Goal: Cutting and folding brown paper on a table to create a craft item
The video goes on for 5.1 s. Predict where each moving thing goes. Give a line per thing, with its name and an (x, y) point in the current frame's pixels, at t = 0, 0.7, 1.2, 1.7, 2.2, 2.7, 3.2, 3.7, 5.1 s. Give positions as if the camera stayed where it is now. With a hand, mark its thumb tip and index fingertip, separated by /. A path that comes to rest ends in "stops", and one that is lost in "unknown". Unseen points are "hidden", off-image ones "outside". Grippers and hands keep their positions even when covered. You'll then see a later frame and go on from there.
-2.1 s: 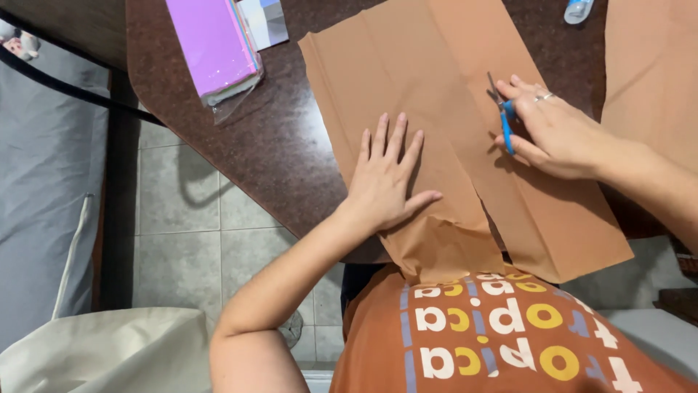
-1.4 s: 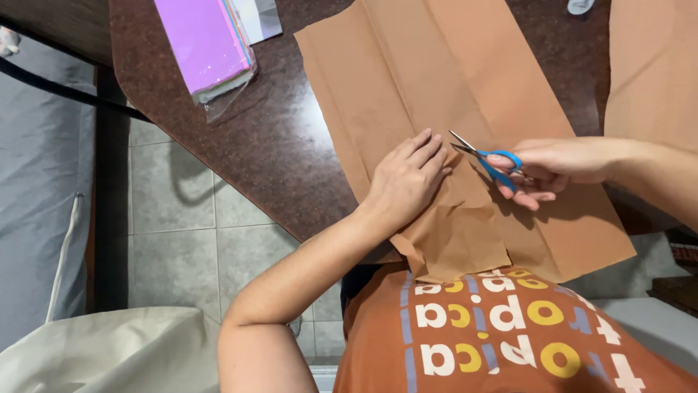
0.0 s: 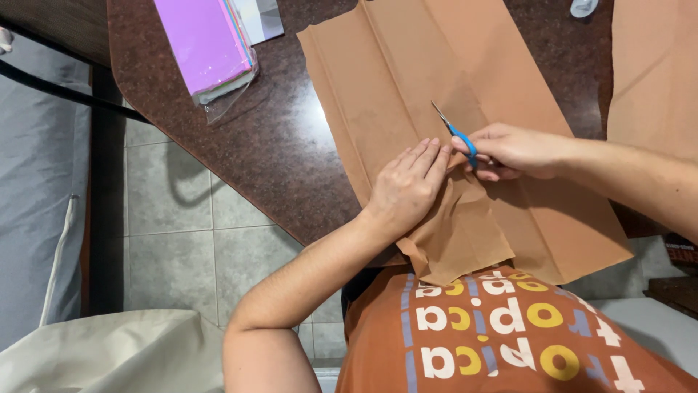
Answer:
blue-handled scissors: (457, 136) (448, 122) (440, 109) (428, 94) (419, 83) (422, 86) (513, 123) (526, 177) (447, 150)
creased brown paper strip: (414, 136) (412, 136) (411, 137) (411, 138) (407, 139) (410, 139) (413, 162) (418, 183) (420, 184)
left hand: (441, 166)/(448, 148) (445, 166)/(446, 148) (439, 165)/(447, 146) (440, 164)/(447, 146) (438, 160)/(443, 143) (442, 160)/(441, 146) (420, 179)/(393, 125) (443, 205)/(424, 159) (415, 173)/(422, 153)
right hand: (453, 145)/(467, 171) (440, 130)/(468, 148) (434, 121)/(459, 136) (424, 102)/(447, 119) (410, 86)/(440, 105) (416, 91)/(453, 111) (510, 143)/(492, 100) (528, 205)/(528, 176) (445, 150)/(480, 169)

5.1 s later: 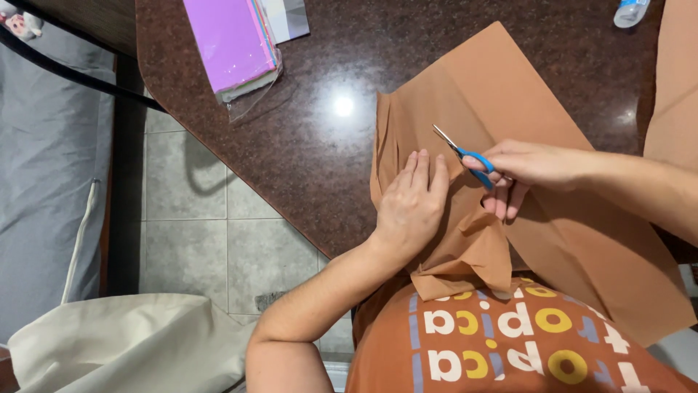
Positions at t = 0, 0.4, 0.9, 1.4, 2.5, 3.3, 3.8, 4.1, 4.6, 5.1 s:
blue-handled scissors: (467, 158) (463, 155) (452, 147) (449, 141) (426, 109) (570, 231) (440, 27) (465, 44) (640, 80) outside
creased brown paper strip: (436, 191) (437, 192) (434, 192) (435, 191) (431, 190) (390, 193) (381, 194) (394, 190) (481, 167) (475, 158)
smooth brown paper strip: hidden hidden hidden hidden hidden (522, 169) (453, 26) (446, 0) (468, 7) outside
left hand: (432, 180)/(441, 160) (430, 178)/(441, 157) (437, 179)/(441, 157) (437, 179)/(441, 158) (437, 179)/(441, 157) (418, 201)/(385, 148) (390, 193)/(356, 141) (405, 193)/(365, 134) (513, 82)/(478, 29) (426, 39)/outside
right hand: (464, 158)/(500, 179) (459, 162)/(494, 179) (448, 157)/(470, 179) (443, 151)/(462, 171) (423, 118)/(438, 139) (566, 248)/(553, 209) (449, 51)/(448, 35) (471, 68)/(493, 60) (628, 101)/(649, 101) outside

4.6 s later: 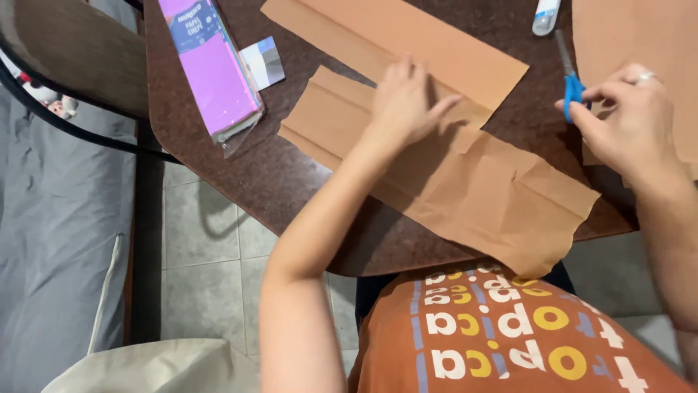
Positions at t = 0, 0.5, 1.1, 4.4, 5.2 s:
blue-handled scissors: (570, 83) (683, 121) (659, 129) hidden (520, 171)
creased brown paper strip: (436, 175) (421, 159) stops
smooth brown paper strip: (398, 46) (347, 25) (334, 16) (242, 104) (242, 104)
blue and purple paper bundle: hidden hidden hidden (518, 96) (225, 72)
left hand: (458, 100)/(422, 62) (386, 76)/(365, 27) (319, 11)/(306, 3) (435, 91)/(419, 67) (240, 109)/(215, 79)
right hand: (566, 102)/(584, 99) (664, 125)/(682, 143) (635, 142)/(655, 148) (492, 125)/(510, 80) (510, 194)/(527, 163)

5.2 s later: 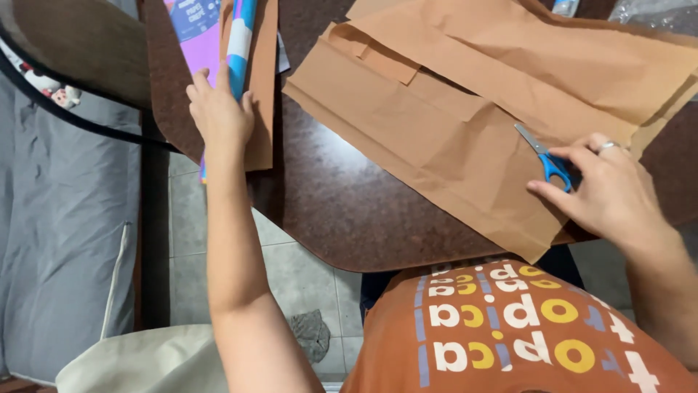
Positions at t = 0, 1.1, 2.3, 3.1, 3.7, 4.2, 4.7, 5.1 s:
blue-handled scissors: (548, 162) (589, 147) hidden hidden hidden hidden hidden hidden
creased brown paper strip: (425, 142) (392, 127) (390, 118) (395, 114) stops
large brown paper sheets: (534, 60) (526, 71) (518, 98) (518, 98) (518, 98) (533, 90) (506, 82) (560, 84)
blue and purple paper bundle: (234, 55) (251, 69) stops
left hand: (251, 95)/(224, 63) (379, 104)/(359, 85) (393, 107)/(371, 67) (393, 106)/(370, 67) (397, 106)/(374, 66) (399, 115)/(380, 78) (398, 114)/(379, 72) (399, 123)/(387, 79)
right hand: (535, 186)/(555, 153) (580, 153)/(588, 146) (558, 18)/outside outside outside/(490, 390) outside outside (532, 80)/(542, 31)

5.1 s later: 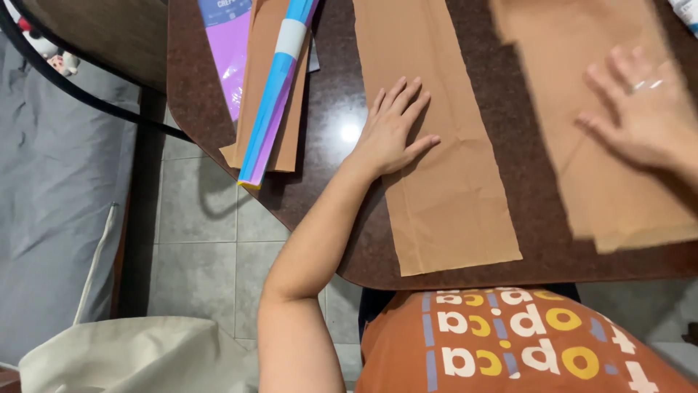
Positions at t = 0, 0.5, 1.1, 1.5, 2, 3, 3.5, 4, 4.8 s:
creased brown paper strip: (434, 126) (434, 126) (487, 174) (475, 154) (460, 113) (492, 147) (450, 139) (466, 180) (466, 173)
large brown paper sheets: (611, 120) (682, 179) stops
left hand: (437, 138)/(429, 91) (476, 147)/(474, 98) (477, 304)/(474, 281) (456, 260)/(457, 259) (428, 166)/(425, 156) (479, 148)/(485, 96) (459, 236)/(469, 203) (459, 299)/(448, 272) (443, 252)/(431, 254)
right hand: (579, 112)/(593, 63) (500, 157)/(492, 107) (534, 303)/(531, 276) (535, 251)/(531, 249) (489, 203)/(491, 196) (632, 251)/(659, 251) (515, 251)/(508, 218) (521, 302)/(525, 264) (522, 242)/(530, 234)

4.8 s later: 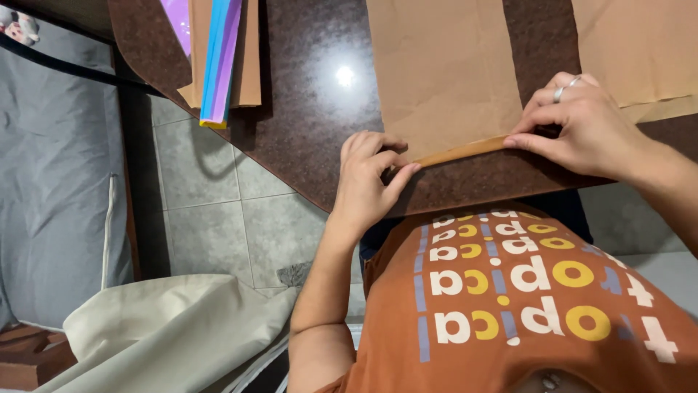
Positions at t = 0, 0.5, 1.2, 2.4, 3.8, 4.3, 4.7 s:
creased brown paper strip: (444, 74) (443, 77) (444, 76) (435, 79) (433, 67) (430, 61) (425, 64)
left hand: (418, 165)/(406, 169) (419, 165)/(399, 167) (413, 164)/(398, 169) (408, 160)/(403, 144) (402, 150)/(394, 155) (429, 146)/(428, 126) (508, 200)/(485, 131)
right hand: (509, 147)/(518, 138) (506, 149)/(519, 139) (505, 142)/(524, 138) (504, 137)/(506, 119) (509, 119)/(536, 113) (508, 118)/(522, 115) (507, 116)/(522, 112)

